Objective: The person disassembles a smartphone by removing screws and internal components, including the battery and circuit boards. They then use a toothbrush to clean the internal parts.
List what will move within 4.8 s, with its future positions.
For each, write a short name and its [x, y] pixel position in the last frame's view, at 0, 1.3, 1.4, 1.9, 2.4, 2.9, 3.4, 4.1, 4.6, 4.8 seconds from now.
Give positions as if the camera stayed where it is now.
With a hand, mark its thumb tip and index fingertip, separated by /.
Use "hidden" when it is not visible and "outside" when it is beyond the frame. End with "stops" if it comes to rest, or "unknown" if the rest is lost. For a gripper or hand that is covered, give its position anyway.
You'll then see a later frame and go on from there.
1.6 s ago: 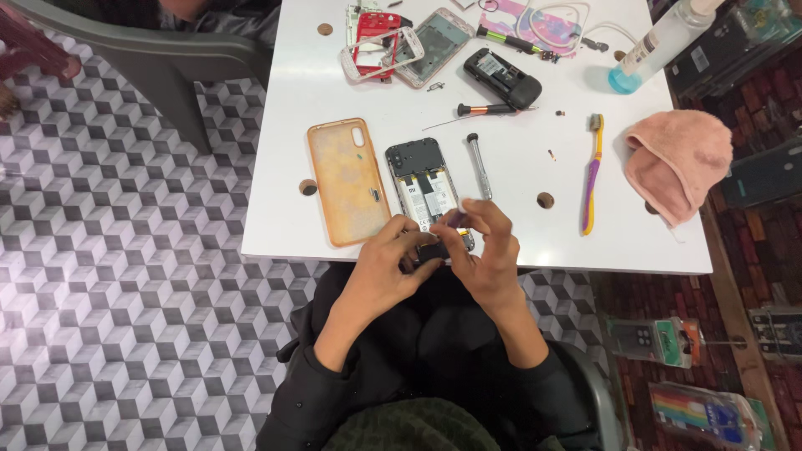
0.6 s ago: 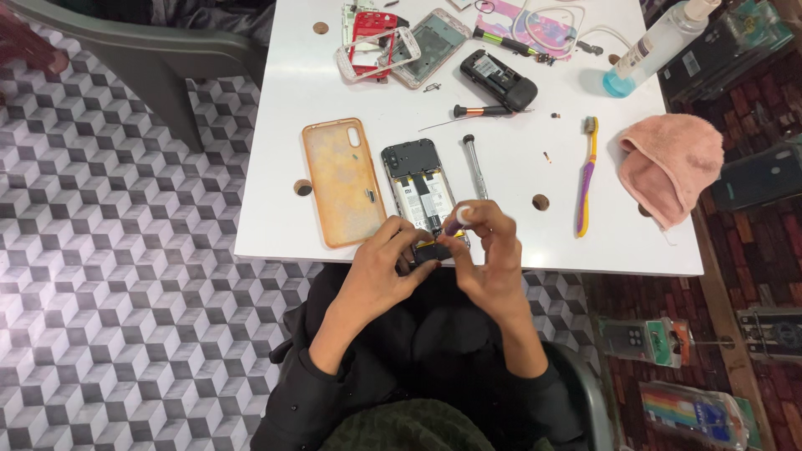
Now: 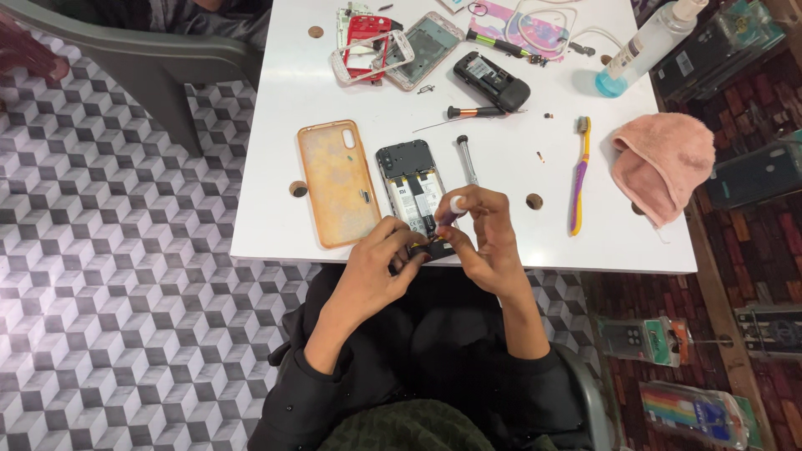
purple-handled screwdriver: [447, 217] [466, 198] [465, 196] [492, 193] [488, 183] [484, 186] [489, 193] [502, 197] [472, 213] [460, 216]
opened smartphone with exposed battery: [416, 197] [418, 200] [418, 201] [425, 216] [425, 216] [425, 216] [425, 216] [415, 195] stops
left hand: [423, 261]/[424, 242] [423, 255]/[425, 243] [423, 253]/[425, 243] [424, 250]/[426, 245] [413, 246]/[415, 244] [412, 247]/[414, 243] [437, 283]/[437, 275] [444, 241]/[448, 223] [421, 269]/[415, 245] [419, 268]/[413, 247]
right hand: [441, 230]/[460, 202] [464, 198]/[481, 160] [462, 196]/[485, 157] [492, 188]/[522, 157] [488, 177]/[519, 147] [482, 182]/[511, 150] [491, 184]/[513, 157] [507, 185]/[543, 168] [457, 218]/[504, 193] [445, 220]/[486, 198]

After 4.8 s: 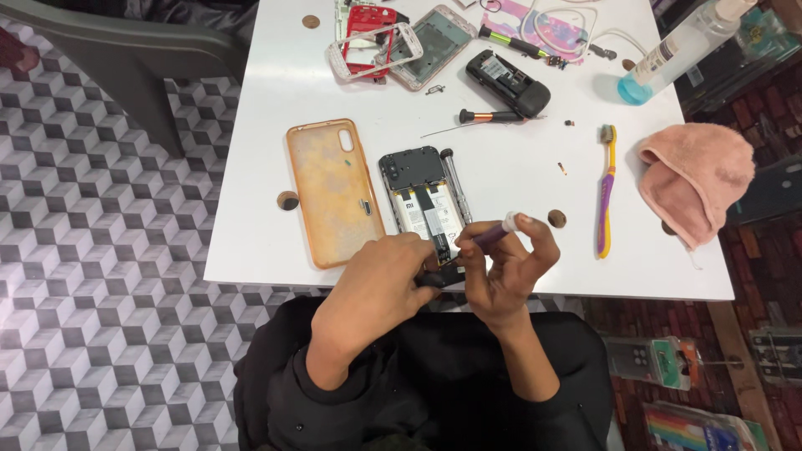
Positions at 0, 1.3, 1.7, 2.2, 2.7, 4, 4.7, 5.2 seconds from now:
purple-handled screwdriver: [484, 238] [468, 245] [466, 239] [476, 227] [546, 235] [506, 247] [517, 244] [515, 250]
left hand: [432, 295]/[426, 271] [429, 288]/[418, 271] [440, 288]/[429, 268] [443, 285]/[434, 266] [453, 271]/[444, 267] [470, 283]/[461, 265] [467, 283]/[460, 267] [466, 287]/[467, 270]
right hand: [465, 242]/[516, 220] [459, 255]/[486, 226] [455, 254]/[487, 219] [467, 245]/[503, 208] [538, 242]/[593, 205] [508, 265]/[533, 231] [524, 247]/[550, 223] [524, 251]/[549, 230]

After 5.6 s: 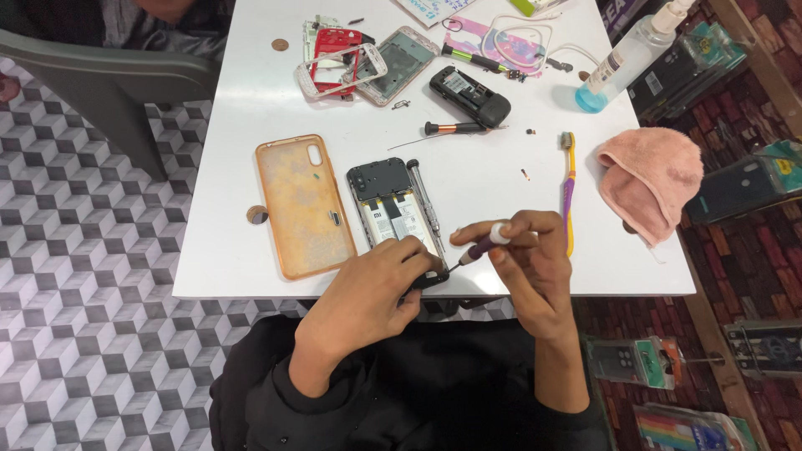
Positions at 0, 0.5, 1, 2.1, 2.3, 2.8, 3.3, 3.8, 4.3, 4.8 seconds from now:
purple-handled screwdriver: [479, 249] [477, 254] [490, 247] [535, 256] [542, 256] [531, 248] [485, 233] [484, 236] [485, 237] [472, 233]
left hand: [415, 297]/[432, 269] [424, 293]/[421, 260] [430, 289]/[416, 272] [447, 283]/[445, 273] [443, 287]/[444, 275] [408, 295]/[395, 280] [405, 297]/[393, 287] stops
right hand: [494, 250]/[507, 233] [477, 265]/[502, 236] [470, 251]/[518, 227] [532, 259]/[588, 238] [540, 255]/[591, 237] [525, 247]/[578, 231] [477, 238]/[523, 205] [476, 241]/[523, 213] [472, 246]/[518, 215] [448, 249]/[494, 210]

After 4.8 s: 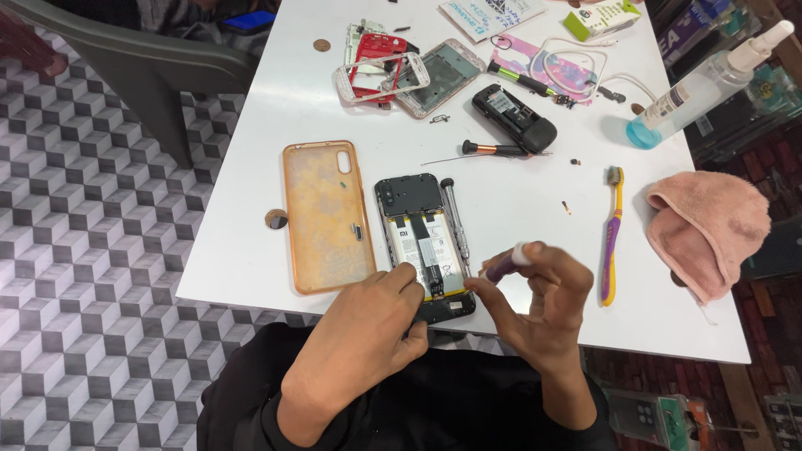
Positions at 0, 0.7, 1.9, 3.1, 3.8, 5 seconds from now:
purple-handled screwdriver: [499, 269] [509, 274] [518, 274] [509, 290] [544, 282] [498, 273]
left hand: [417, 326]/[403, 316] [417, 324]/[408, 316] [425, 332]/[423, 316] [408, 305]/[406, 301] [442, 323]/[430, 301] [412, 312]/[427, 275]
right hand: [470, 282]/[529, 249] [494, 290]/[550, 255] [494, 290]/[561, 255] [494, 306]/[555, 275] [534, 285]/[607, 262] [481, 309]/[471, 273]

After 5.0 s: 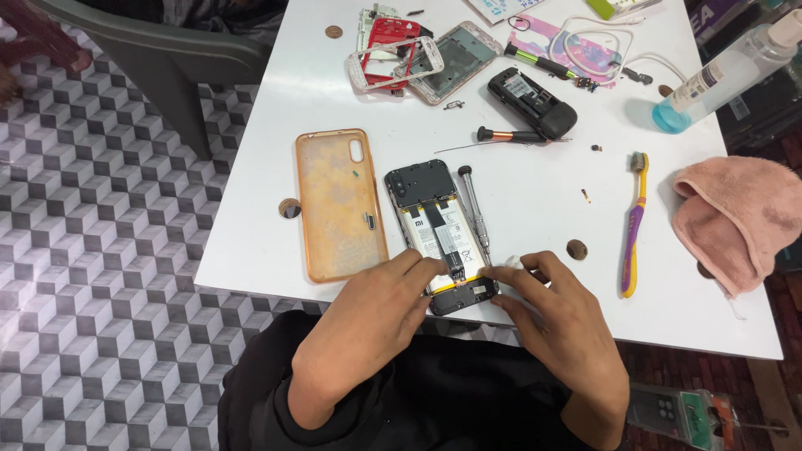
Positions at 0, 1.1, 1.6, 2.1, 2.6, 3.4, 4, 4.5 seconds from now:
purple-handled screwdriver: [515, 266] [519, 256] [533, 256] [543, 250] [564, 246] [597, 241] [571, 232] [578, 238]
small black speaker module: [464, 296] [471, 293] [478, 294] [482, 283] [534, 242] [522, 219] [518, 221] [524, 229]
left hand: [427, 304]/[442, 267] [455, 318]/[445, 290] [462, 321]/[448, 288] [466, 300]/[458, 274] [465, 299]/[464, 255] [456, 314]/[464, 284] [468, 297]/[474, 256] [478, 293]/[478, 262]
right hand: [498, 302]/[487, 266] [496, 301]/[497, 271] [503, 302]/[507, 272] [505, 292]/[516, 266] [553, 254]/[570, 237] [564, 253]/[569, 233] [529, 248]/[543, 230] [536, 258]/[549, 237]

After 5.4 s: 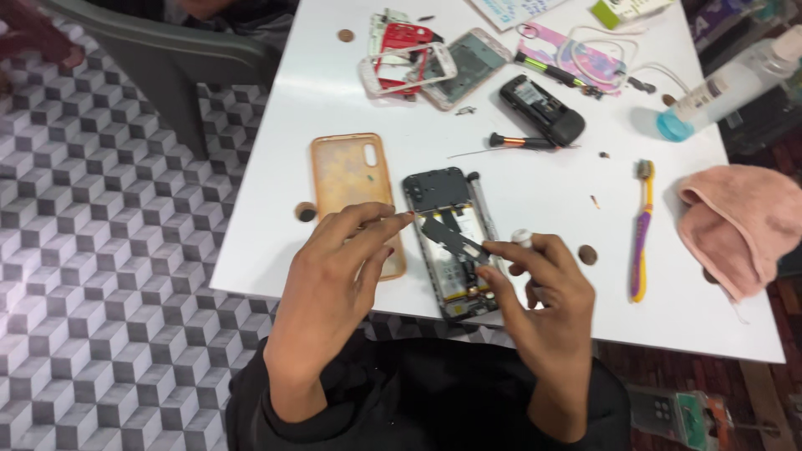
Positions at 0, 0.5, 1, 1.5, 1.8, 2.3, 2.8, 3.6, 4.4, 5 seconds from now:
purple-handled screwdriver: [523, 242] [395, 236] [403, 227] [403, 227] [405, 225] [408, 222] [402, 226] [408, 222] hidden hidden
small black speaker module: [455, 242] [353, 230] [368, 225] [372, 226] [367, 224] [366, 226] [370, 232] [370, 227] [380, 228] [377, 231]
left hand: [388, 250]/[407, 213] [331, 223]/[350, 197] [335, 221]/[361, 188] [376, 266]/[369, 184] [371, 262]/[359, 178] [372, 270]/[352, 169] [381, 272]/[350, 166] [386, 267]/[350, 169] [370, 231]/[362, 224] [364, 229]/[358, 224]
right hand: [480, 267]/[489, 239] [366, 257]/[373, 241] [384, 243]/[386, 249] [390, 241]/[393, 249] [411, 233]/[398, 202] [404, 260]/[374, 205] [402, 254]/[368, 222] [402, 256]/[376, 208] [395, 251]/[379, 208] [394, 252]/[375, 211]

